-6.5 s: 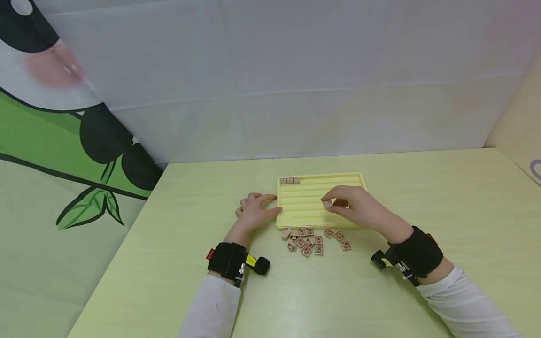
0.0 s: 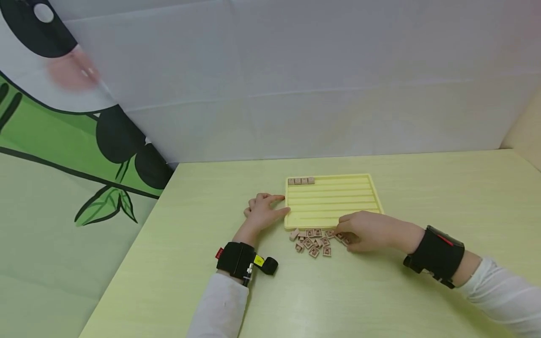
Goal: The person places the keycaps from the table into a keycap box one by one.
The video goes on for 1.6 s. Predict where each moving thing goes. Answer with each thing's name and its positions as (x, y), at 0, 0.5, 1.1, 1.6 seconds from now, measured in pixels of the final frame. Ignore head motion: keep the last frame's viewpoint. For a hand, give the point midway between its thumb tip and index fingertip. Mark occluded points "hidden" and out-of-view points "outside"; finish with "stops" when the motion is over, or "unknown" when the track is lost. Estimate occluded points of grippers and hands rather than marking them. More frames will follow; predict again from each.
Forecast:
small pinkish-brown keycap: (346, 241) (349, 221) (335, 181) (338, 172)
right hand: (332, 240) (334, 223) (327, 184) (327, 172)

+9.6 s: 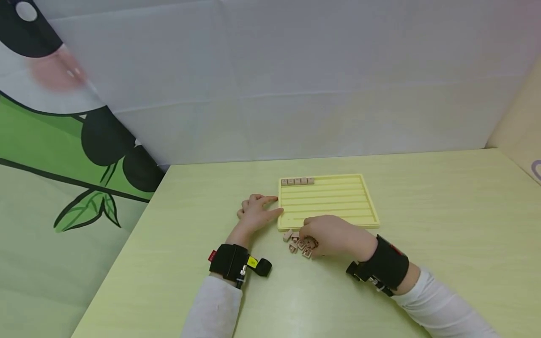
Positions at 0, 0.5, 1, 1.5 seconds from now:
small pinkish-brown keycap: (310, 242) (314, 229) (319, 205) (313, 189)
right hand: (300, 249) (309, 234) (310, 212) (304, 192)

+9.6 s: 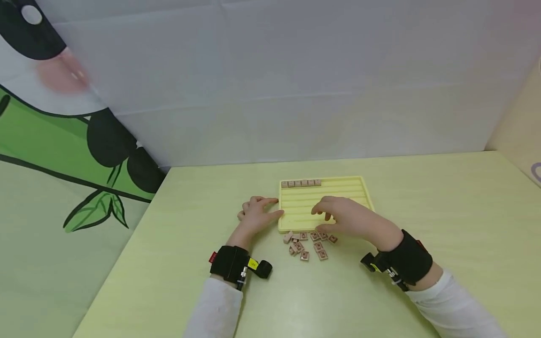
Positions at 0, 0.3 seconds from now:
right hand: (308, 222) (313, 236)

